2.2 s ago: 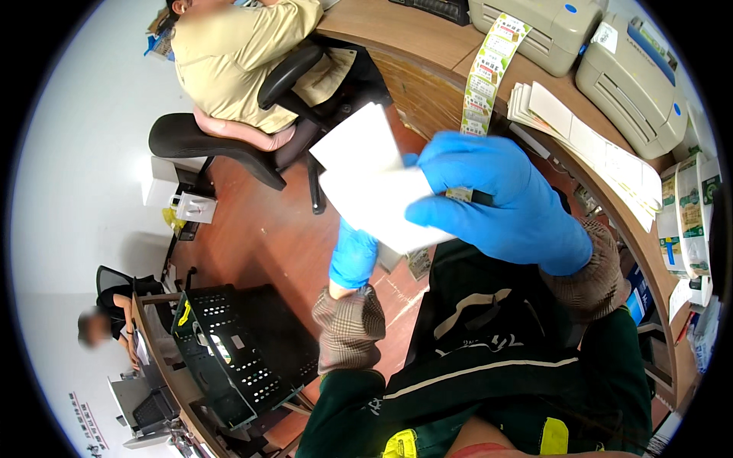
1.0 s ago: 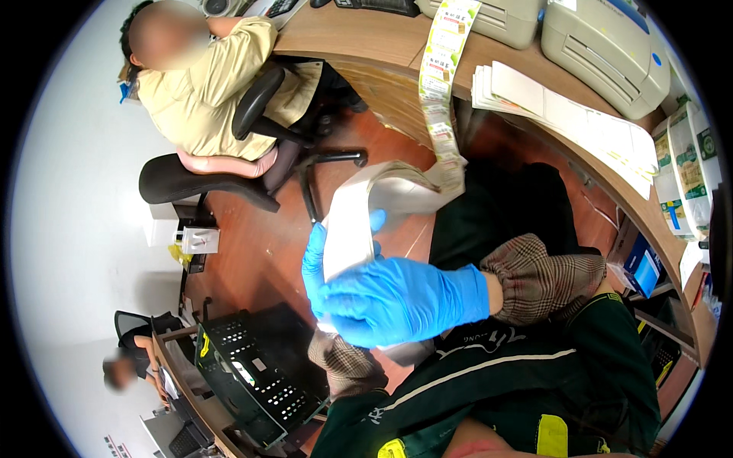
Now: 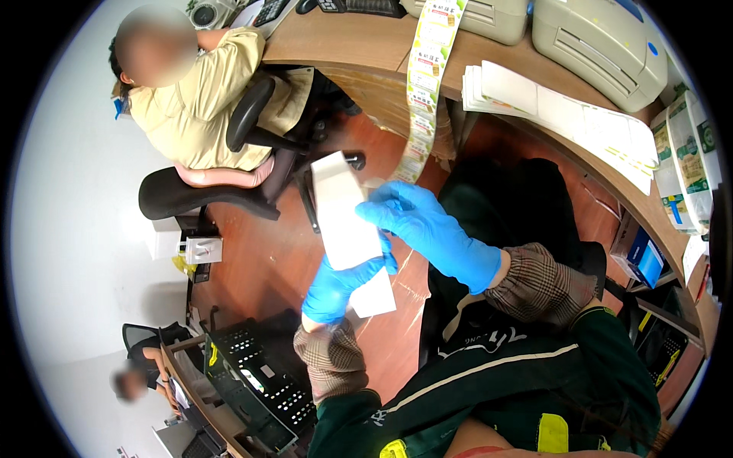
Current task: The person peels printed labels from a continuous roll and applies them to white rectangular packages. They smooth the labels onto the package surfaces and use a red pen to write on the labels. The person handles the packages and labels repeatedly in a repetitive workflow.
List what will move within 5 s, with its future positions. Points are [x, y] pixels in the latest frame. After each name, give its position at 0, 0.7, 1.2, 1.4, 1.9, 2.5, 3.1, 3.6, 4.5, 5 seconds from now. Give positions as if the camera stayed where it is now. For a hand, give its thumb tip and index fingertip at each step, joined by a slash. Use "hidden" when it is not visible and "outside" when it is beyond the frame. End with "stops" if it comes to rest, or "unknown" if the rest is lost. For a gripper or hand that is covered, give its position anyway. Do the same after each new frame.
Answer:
long folded label strip bundle: [349, 223] [387, 215] [405, 178] [391, 185] [352, 223] [330, 212] [348, 205] [355, 210] [356, 215] [366, 205]
flat stack of white label strips: [567, 118] [567, 118] [567, 118] [567, 118] [567, 118] [567, 118] [562, 123] [556, 123] [551, 127] [552, 133]
left hand: [381, 261]/[376, 225] [385, 249]/[377, 220] [391, 257]/[379, 223] [353, 248]/[358, 220] [349, 234]/[333, 202] [328, 216]/[298, 191] [347, 211]/[323, 187] [356, 216]/[331, 193] [350, 215]/[332, 197] [364, 208]/[341, 186]
right hand: [367, 217]/[369, 213] [404, 190]/[393, 184] [387, 187]/[359, 185] [374, 223]/[362, 235] [374, 274]/[370, 280] [424, 144]/[436, 84] [561, 142]/[571, 93] [549, 135]/[546, 77] [618, 146]/[622, 119] [640, 147]/[655, 132]

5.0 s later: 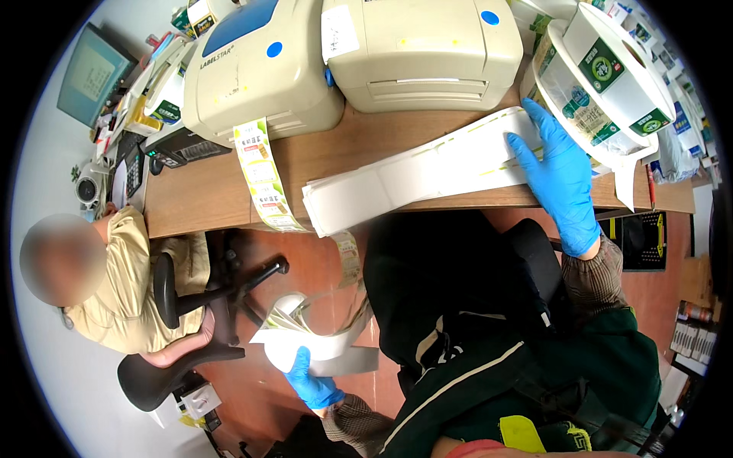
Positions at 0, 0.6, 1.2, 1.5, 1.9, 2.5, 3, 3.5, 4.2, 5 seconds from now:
long folded label strip bundle: [300, 341] [305, 335] [313, 358] [310, 371] [301, 383] [271, 406] [316, 449] [285, 395] [321, 338] [380, 376]
flat stack of white label strips: [424, 171] [428, 153] stops
left hand: [299, 349]/[272, 333] [325, 346]/[291, 329] [335, 374]/[299, 354] [333, 380]/[300, 360] [337, 385]/[298, 364] [232, 436]/[207, 418] [201, 449]/[179, 414] [103, 404]/[93, 354] [198, 416]/[205, 398] [361, 384]/[316, 331]
right hand: [518, 136]/[529, 105] [375, 331]/[362, 307] [260, 130]/[269, 145] [209, 113]/[223, 120] [323, 405]/[272, 371] [234, 448]/[196, 428] outside [381, 406]/[346, 393] [438, 359]/[411, 359] [363, 405]/[350, 396]

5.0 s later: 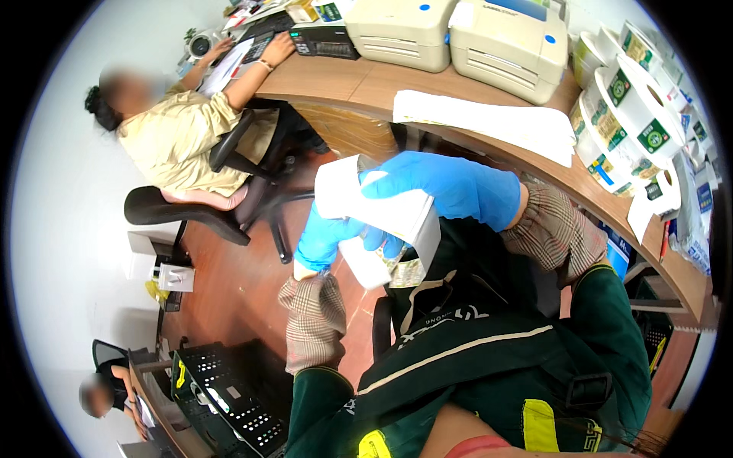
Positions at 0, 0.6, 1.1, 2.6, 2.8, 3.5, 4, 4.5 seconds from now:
long folded label strip bundle: [384, 214] [375, 201] [377, 210] [347, 194] [348, 198] [334, 198] [352, 230] [362, 225]
left hand: [361, 223]/[352, 174] [375, 223]/[380, 164] [368, 215]/[385, 164] [305, 202]/[360, 172] [307, 198]/[356, 171] [348, 220]/[349, 187] [364, 236]/[371, 218] [349, 233]/[373, 223]
right hand: [370, 185]/[354, 205] [365, 158]/[387, 131] [367, 180]/[363, 167] [328, 98]/[341, 95] [327, 100]/[341, 96] [296, 117]/[302, 116] [317, 204]/[303, 192] [330, 192]/[316, 193]

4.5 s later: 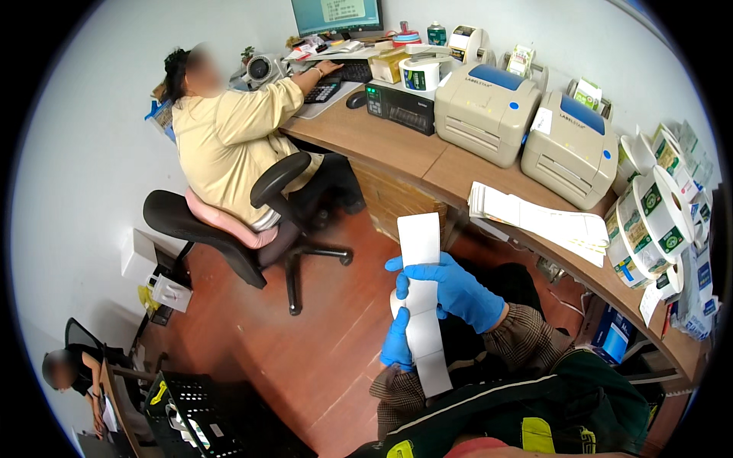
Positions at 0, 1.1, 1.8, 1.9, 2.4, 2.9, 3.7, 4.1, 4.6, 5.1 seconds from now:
long folded label strip bundle: [421, 303] [415, 304] [495, 315] [516, 325] [571, 362] [616, 335] stops
red pen: [667, 319] [667, 319] [667, 319] [666, 318] [679, 348] [673, 316] stops
left hand: [400, 307]/[419, 300] [403, 314]/[412, 310] [520, 327]/[513, 328] [538, 338]/[534, 331] [574, 358]/[587, 345] [617, 345]/[636, 322] [628, 345]/[637, 324] stops
right hand: [411, 270]/[391, 266] [412, 271]/[395, 273] [663, 320]/[665, 327] [660, 328]/[662, 336] [667, 332]/[669, 321] [660, 309]/[658, 299] [649, 315]/[652, 314] stops

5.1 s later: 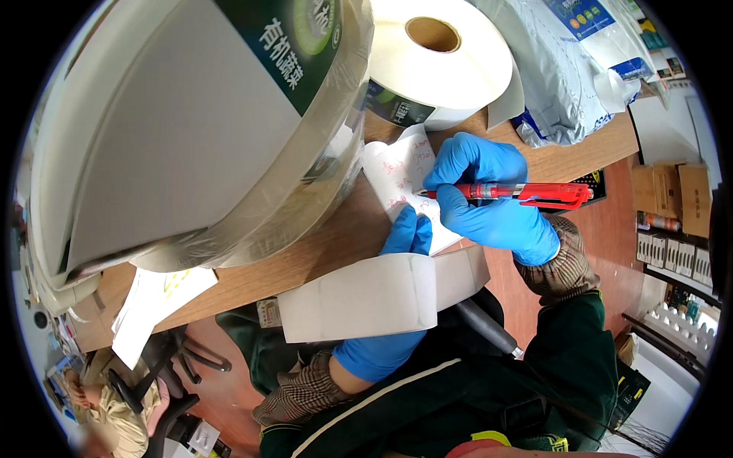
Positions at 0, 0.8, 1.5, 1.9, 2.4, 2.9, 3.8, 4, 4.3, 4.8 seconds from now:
long folded label strip bundle: [384, 294] [383, 293] [380, 285] [327, 370] [246, 422] [208, 403] [188, 441] [186, 442] [186, 455] [170, 431]
red pen: [507, 192] [506, 195] [534, 203] [476, 195] stops
left hand: [425, 267]/[423, 223] [426, 268]/[422, 223] [425, 272]/[423, 217] [345, 363]/[314, 306] [228, 415]/[208, 377] [184, 410]/[176, 392] [171, 438]/[162, 427] [170, 438]/[161, 428] outside/[163, 449] [211, 445]/[189, 436]
right hand: [446, 181]/[443, 185] [445, 184]/[442, 187] [519, 163]/[508, 123] [507, 145]/[494, 98] [500, 131]/[498, 103] [505, 115]/[512, 91] [209, 438]/[216, 424] [213, 442]/[222, 433] [205, 441]/[210, 435] [134, 432]/[138, 440]

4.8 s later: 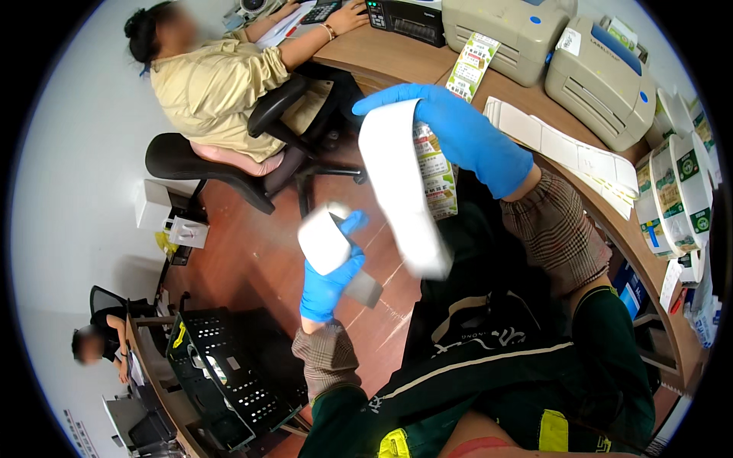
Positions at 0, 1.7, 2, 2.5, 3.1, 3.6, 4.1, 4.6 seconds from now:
long folded label strip bundle: [401, 183] [374, 202] [352, 216] [381, 238] [371, 235] [312, 146] [295, 117] [291, 107]
short printed label strip: [464, 82] [464, 82] [464, 82] [464, 82] [433, 79] [423, 151] [407, 235] [403, 217]
left hand: [361, 252]/[350, 215] [276, 209]/[292, 190] [365, 208]/[359, 177] [363, 203]/[378, 186] [369, 210]/[379, 198] [358, 159]/[344, 130] [351, 128]/[339, 109] [355, 121]/[349, 105]
right hand: [402, 114]/[366, 117] [341, 167]/[332, 152] [321, 184]/[310, 161] [493, 57]/[488, 57] [421, 1]/[423, 14] unknown

